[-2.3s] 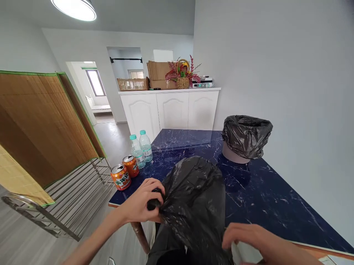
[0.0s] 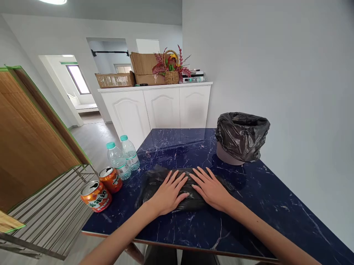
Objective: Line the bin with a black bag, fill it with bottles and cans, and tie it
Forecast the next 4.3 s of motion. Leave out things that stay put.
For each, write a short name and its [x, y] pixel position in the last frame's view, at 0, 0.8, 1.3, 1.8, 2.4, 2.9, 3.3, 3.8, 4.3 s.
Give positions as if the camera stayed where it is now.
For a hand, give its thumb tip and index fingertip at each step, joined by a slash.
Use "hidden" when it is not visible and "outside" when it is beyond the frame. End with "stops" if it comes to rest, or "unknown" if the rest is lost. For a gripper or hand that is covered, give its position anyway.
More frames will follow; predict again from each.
flat black plastic bag: [187, 190] [180, 189] [180, 190] [177, 192] [157, 193] [161, 197] [165, 197] [157, 200] [156, 200]
left hand: [188, 197]/[191, 178] [177, 191]/[179, 176] [171, 214]/[179, 193] [195, 235]/[196, 201] [161, 235]/[161, 215] [149, 211]/[158, 206] [154, 204]/[162, 187] [152, 208]/[158, 188] [139, 204]/[141, 185]
right hand: [194, 188]/[188, 175] [202, 197]/[198, 179] [214, 199]/[217, 184] [196, 192]/[195, 191] [159, 187]/[156, 177] [176, 215]/[165, 202] [169, 194]/[169, 189] [159, 198]/[154, 184] [168, 196]/[171, 194]

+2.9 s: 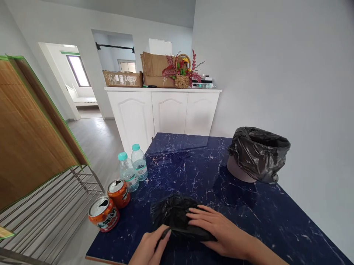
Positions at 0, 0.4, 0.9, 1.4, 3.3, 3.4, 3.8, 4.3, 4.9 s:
flat black plastic bag: [180, 218] [184, 217] [173, 220] [170, 220] [293, 210] stops
small mauve waste bin: [252, 159] [252, 159] [252, 159] [252, 159] [252, 159] [250, 159] [238, 161] [205, 182] [205, 182]
black bin liner bag: [260, 152] [260, 152] [260, 152] [260, 152] [260, 152] [257, 152] [242, 154] [211, 177] [208, 177]
left hand: [168, 235]/[177, 228] [173, 226]/[183, 208] [169, 228]/[176, 207] [154, 222]/[156, 201] [157, 226]/[160, 209] [156, 227]/[160, 209] [155, 229]/[160, 212] [156, 227]/[161, 209] [138, 172]/[139, 164]
right hand: [201, 244]/[186, 226] [185, 212]/[185, 206] [176, 217]/[169, 199] [185, 214]/[187, 212] unknown

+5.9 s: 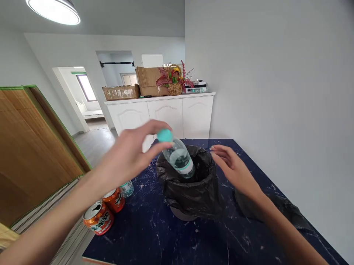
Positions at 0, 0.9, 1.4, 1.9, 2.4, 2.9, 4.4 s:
clear bottle with teal cap: [178, 155] [177, 179] hidden hidden hidden hidden hidden
clear bottle with teal cap: [127, 187] [127, 187] [127, 187] [121, 163] [176, 163] [172, 185] [172, 185]
left hand: [172, 143]/[168, 130] [174, 156]/[173, 145] [125, 154]/[129, 149] [117, 155]/[117, 147] [174, 156]/[176, 147] [155, 162]/[167, 151] [106, 156]/[112, 148]
right hand: [214, 154]/[212, 148] [205, 147]/[198, 147] [225, 160]/[211, 159] [244, 198]/[236, 198] [237, 186]/[233, 183] [217, 177]/[217, 171] [218, 171]/[221, 166]

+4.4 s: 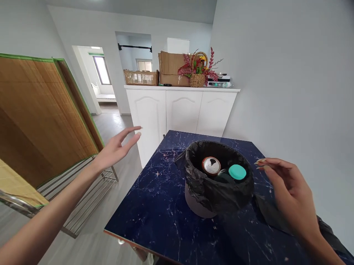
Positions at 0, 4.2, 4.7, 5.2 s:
orange soda can: hidden [207, 140] [200, 155] [200, 155]
left hand: [138, 135]/[140, 129] [213, 150]/[211, 133] [200, 143]/[197, 144] [184, 143]/[184, 147]

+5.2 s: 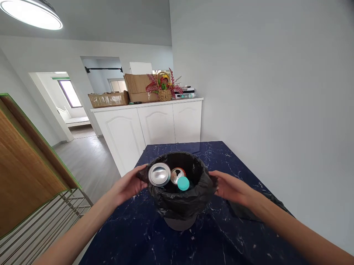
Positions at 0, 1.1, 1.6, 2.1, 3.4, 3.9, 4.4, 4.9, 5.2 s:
black bin liner bag: [180, 188] [178, 173] [185, 191] [176, 166] [173, 173] [172, 186] [176, 176] [177, 172] [178, 171]
orange soda can: [178, 177] [173, 170] hidden hidden hidden hidden hidden hidden hidden
left hand: [148, 166]/[150, 169] [116, 155]/[101, 154] unknown
right hand: [206, 172]/[207, 175] [252, 154]/[257, 151] [225, 211]/[223, 201] [206, 147]/[197, 143] [179, 134]/[182, 147] [153, 162]/[158, 170] unknown

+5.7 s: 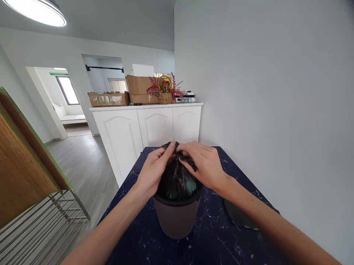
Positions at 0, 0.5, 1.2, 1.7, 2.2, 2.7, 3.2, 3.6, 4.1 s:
flat black plastic bag: [242, 216] [242, 216] [242, 216] [242, 216] [242, 216] [242, 216] [242, 216] [242, 216] [252, 212]
black bin liner bag: [178, 177] [176, 186] [174, 177] [217, 171] [239, 168] [228, 172] stops
left hand: [178, 142]/[183, 154] [159, 152]/[160, 164] [153, 146]/[158, 138] [128, 181]/[135, 183] [135, 210]/[136, 214] [138, 210]/[138, 216] [140, 210]/[140, 215] [142, 210]/[140, 215] [144, 221]/[143, 222]
right hand: [181, 155]/[176, 153] [197, 191]/[191, 182] [172, 160]/[182, 168] unknown

